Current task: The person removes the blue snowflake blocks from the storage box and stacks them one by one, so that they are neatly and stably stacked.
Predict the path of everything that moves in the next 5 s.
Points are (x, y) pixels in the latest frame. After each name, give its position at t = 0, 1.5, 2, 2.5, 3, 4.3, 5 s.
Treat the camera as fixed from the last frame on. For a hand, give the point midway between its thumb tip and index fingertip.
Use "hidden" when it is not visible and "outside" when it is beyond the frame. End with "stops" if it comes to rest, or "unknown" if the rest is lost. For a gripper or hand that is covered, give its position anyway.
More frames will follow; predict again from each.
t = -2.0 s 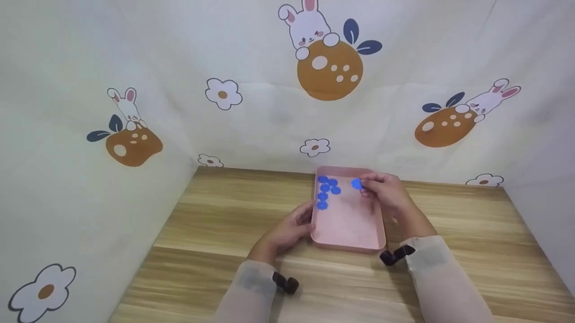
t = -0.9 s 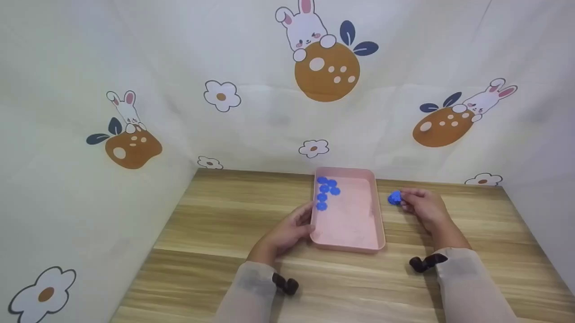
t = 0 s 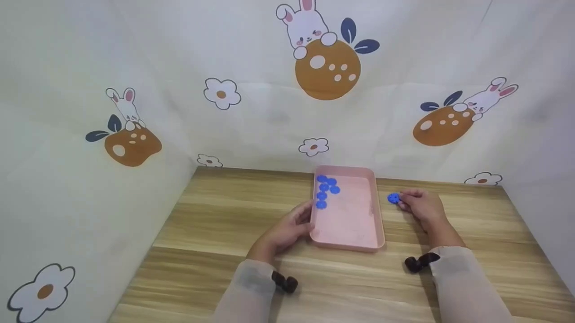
right hand: (395, 196) (384, 188) (351, 184) (333, 179) (331, 180) (330, 192) (331, 190)

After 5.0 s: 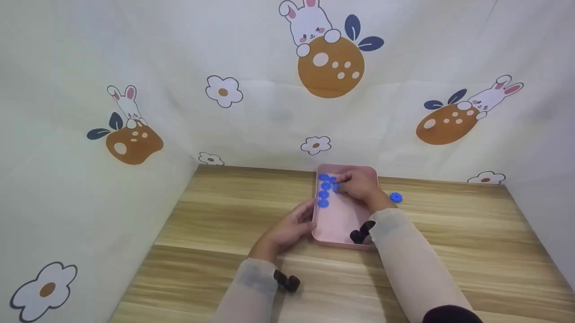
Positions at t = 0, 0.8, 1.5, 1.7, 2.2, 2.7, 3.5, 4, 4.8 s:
blue snowflake block: (336, 188) (345, 176) (389, 184) (396, 188) (397, 195) stops
right hand: (333, 189) (346, 175) (390, 182) (395, 186) (398, 192) (398, 194) (399, 194) (400, 191) (365, 174)

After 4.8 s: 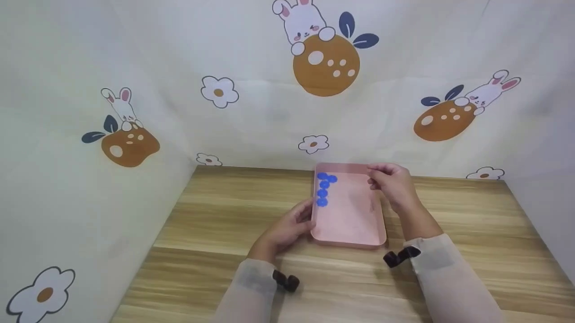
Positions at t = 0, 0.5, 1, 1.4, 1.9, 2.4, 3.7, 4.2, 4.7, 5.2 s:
blue snowflake block: (332, 179) (332, 179) (332, 179) (332, 179) (332, 179) (335, 179) (335, 164) (366, 174) (394, 180) (395, 191)
right hand: (363, 172) (344, 166) (334, 165) (330, 172) (329, 179) (330, 181) (334, 163) (365, 173) (395, 181) (397, 191)

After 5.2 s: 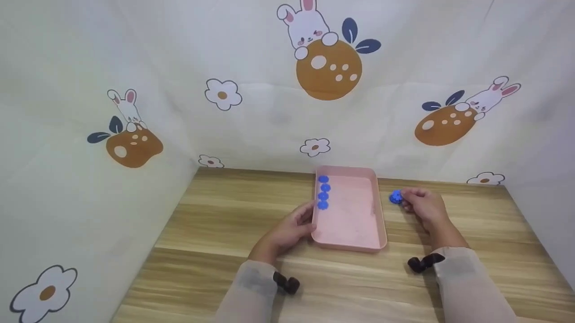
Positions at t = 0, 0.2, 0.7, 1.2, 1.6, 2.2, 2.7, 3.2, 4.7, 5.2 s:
right hand: (398, 195) (397, 196) (397, 197) (397, 197) (399, 195) (386, 183) (358, 174) (342, 167) (320, 203) (320, 208)

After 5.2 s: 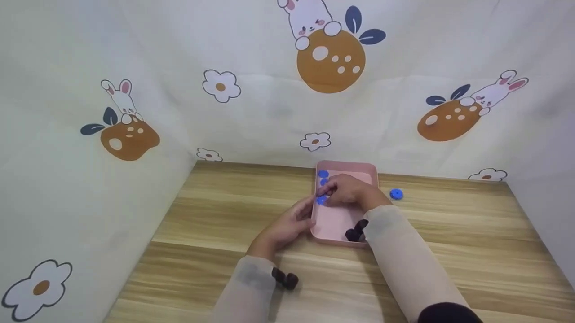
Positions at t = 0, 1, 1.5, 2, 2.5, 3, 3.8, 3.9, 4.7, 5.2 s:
blue snowflake block: (322, 200) (326, 191) (336, 159) (358, 161) (393, 171) (400, 185) (397, 192) stops
right hand: (319, 203) (322, 187) (336, 157) (359, 160) (393, 171) (401, 185) (398, 190) (398, 190) (400, 190) (391, 180)

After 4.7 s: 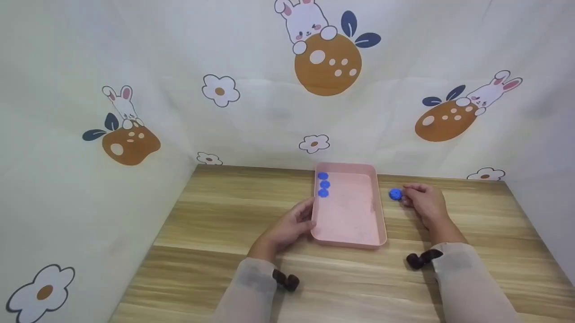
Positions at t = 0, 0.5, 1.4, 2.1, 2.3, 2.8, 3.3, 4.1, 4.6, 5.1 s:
blue snowflake block: (323, 193) (323, 193) (323, 193) (323, 193) (323, 193) (323, 193) (323, 193) (324, 192) (324, 187) (325, 176)
right hand: (399, 190) (390, 181) (349, 169) (327, 167) (323, 174) (322, 186) (319, 195) (321, 195) (322, 184) (325, 174)

